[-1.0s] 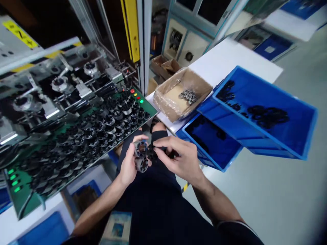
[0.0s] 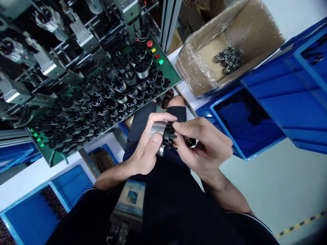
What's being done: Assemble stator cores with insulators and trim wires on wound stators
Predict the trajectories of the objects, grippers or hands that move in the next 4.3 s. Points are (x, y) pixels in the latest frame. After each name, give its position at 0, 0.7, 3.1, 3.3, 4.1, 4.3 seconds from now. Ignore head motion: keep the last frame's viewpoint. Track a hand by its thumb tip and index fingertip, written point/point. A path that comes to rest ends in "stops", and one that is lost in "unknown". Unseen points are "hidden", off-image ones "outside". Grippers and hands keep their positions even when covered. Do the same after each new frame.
pair of steel stator cores: (149, 138) (152, 137) (152, 142) (152, 143) (161, 141) (161, 136)
black plastic insulator rings: (171, 135) (183, 139) hidden hidden hidden hidden
black plastic insulator caps: hidden hidden hidden (229, 119) (232, 118) (183, 135)
right hand: (175, 130)/(170, 129) (180, 142)/(179, 131) unknown

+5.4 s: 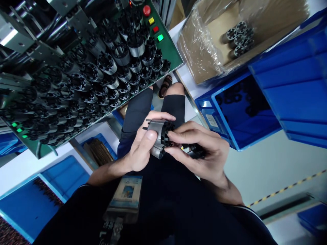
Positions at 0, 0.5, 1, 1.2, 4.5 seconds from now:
pair of steel stator cores: (156, 137) (151, 128) (146, 122) (146, 122) hidden
black plastic insulator caps: (176, 139) (191, 141) (160, 133) (160, 133) hidden
left hand: (148, 131)/(171, 120) (152, 119)/(159, 112) (132, 102)/(163, 103) (127, 106)/(161, 105) unknown
right hand: (162, 148)/(163, 139) (200, 139)/(183, 132) (158, 145)/(163, 129) (161, 141)/(165, 126) (307, 63)/(291, 71)

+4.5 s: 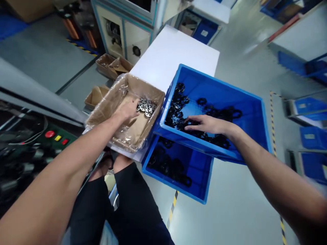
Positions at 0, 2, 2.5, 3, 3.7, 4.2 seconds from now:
black plastic insulator rings: (188, 125) hidden hidden hidden outside outside

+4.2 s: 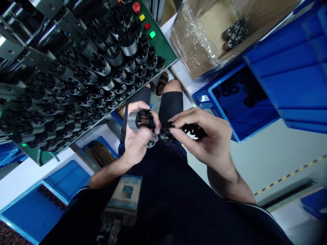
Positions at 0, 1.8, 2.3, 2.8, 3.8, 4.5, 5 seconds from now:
pair of steel stator cores: (143, 126) (148, 127) (149, 129) (148, 126) (163, 131) (159, 126) (150, 114)
black plastic insulator caps: hidden hidden hidden (235, 88) (189, 131) (183, 130) (173, 126)
left hand: (150, 124)/(147, 111) (139, 100)/(151, 115) (145, 117)/(154, 120) (146, 112)/(153, 117) (152, 115)/(176, 111) (166, 125)/(172, 116) (154, 93)/(155, 101)
right hand: (169, 130)/(173, 132) (150, 152)/(151, 131) (321, 47)/outside (227, 88)/(233, 86) (184, 126)/(183, 119) (175, 126)/(169, 114) (175, 138)/(175, 127)

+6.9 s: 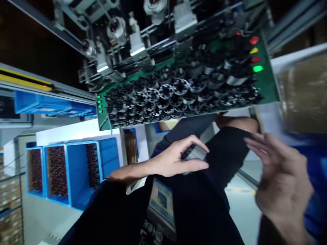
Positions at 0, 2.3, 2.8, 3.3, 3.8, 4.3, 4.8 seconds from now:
pair of steel stator cores: hidden outside outside outside outside (269, 150) (193, 146)

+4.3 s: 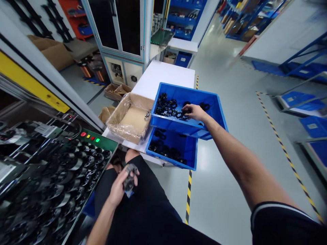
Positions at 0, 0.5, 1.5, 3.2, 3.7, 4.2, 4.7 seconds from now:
pair of steel stator cores: (130, 177) (110, 224) (114, 220) (106, 221) (104, 217) (100, 223) (95, 230)
black plastic insulator rings: (186, 111) (187, 111) (106, 228) (119, 205) (106, 224) (108, 231) (100, 236)
left hand: (130, 168)/(131, 176) (103, 218)/(112, 220) (106, 237)/(113, 200) (83, 216)/(98, 204) (76, 220)/(94, 205) unknown
right hand: (181, 114)/(182, 111) (184, 109)/(186, 108) (112, 223)/(101, 233) (121, 214)/(115, 197) (109, 235)/(109, 230) (111, 244)/(107, 221) outside/(104, 225)

